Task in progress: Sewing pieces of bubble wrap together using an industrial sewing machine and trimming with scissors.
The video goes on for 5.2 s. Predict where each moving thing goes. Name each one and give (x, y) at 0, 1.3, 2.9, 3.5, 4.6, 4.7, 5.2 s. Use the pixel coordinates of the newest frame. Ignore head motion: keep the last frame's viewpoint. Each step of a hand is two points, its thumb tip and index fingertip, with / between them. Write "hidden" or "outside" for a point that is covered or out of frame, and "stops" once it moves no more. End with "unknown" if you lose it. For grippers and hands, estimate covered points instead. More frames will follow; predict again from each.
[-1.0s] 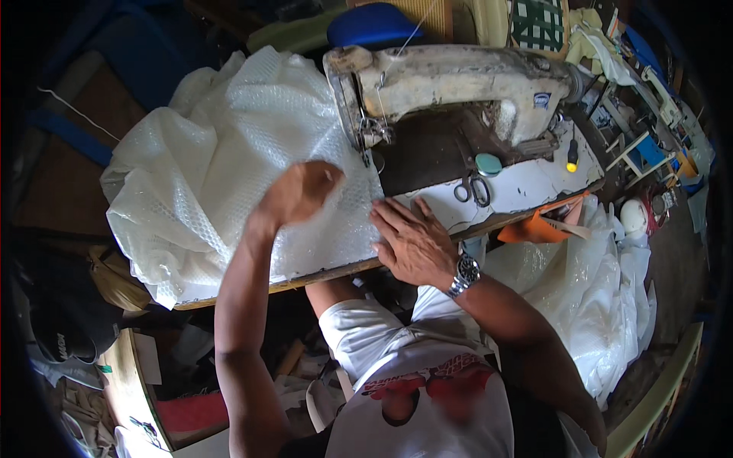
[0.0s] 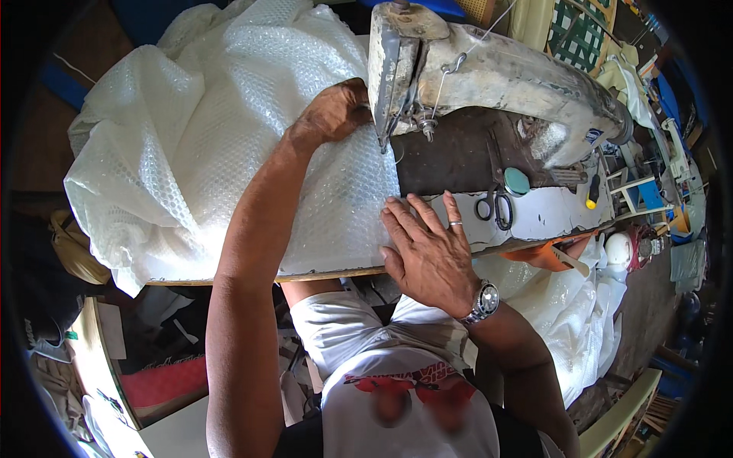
large bubble wrap sheet: (229, 143) (219, 129) (188, 137) (200, 111) (153, 134) (146, 154) (131, 152)
metal scissors with black handles: (495, 195) (495, 195) (495, 195) (495, 195) (452, 256) (342, 259) (316, 199)
sewing machine handwheel: (620, 124) (620, 124) (637, 125) (625, 135) (632, 140) stops
left hand: (370, 117)/(382, 105) (356, 61)/(351, 55) (308, 122)/(315, 99) (252, 108)/(246, 101) (233, 95)/(221, 78) (218, 110)/(204, 95) (191, 111)/(177, 98)
right hand: (388, 252)/(391, 213) (460, 198)/(468, 157) (636, 112)/(634, 107) (625, 132)/(627, 123) (461, 289)/(457, 293) (378, 275)/(373, 289) (340, 223)/(344, 228)

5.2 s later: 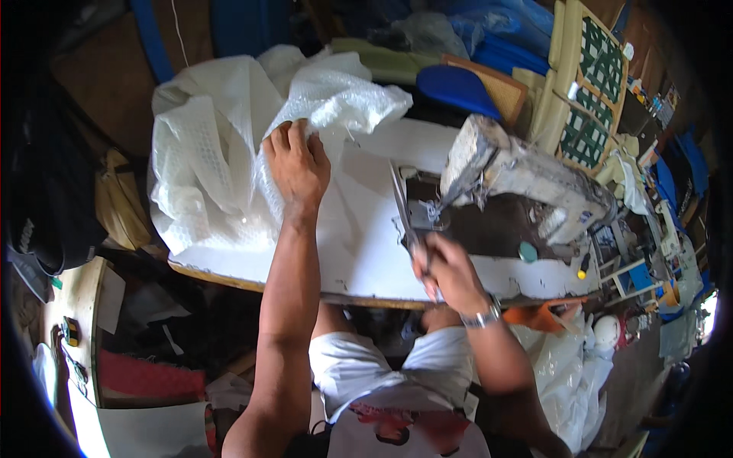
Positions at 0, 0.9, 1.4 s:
large bubble wrap sheet: (246, 143) (251, 241) (210, 306)
metal scissors with black handles: (410, 232) (484, 279) (484, 279)
left hand: (314, 138)/(307, 122) (160, 343)/(144, 318) (169, 400)/(149, 385)
right hand: (423, 252)/(421, 258) (423, 280)/(442, 245) (250, 337)/(239, 257)

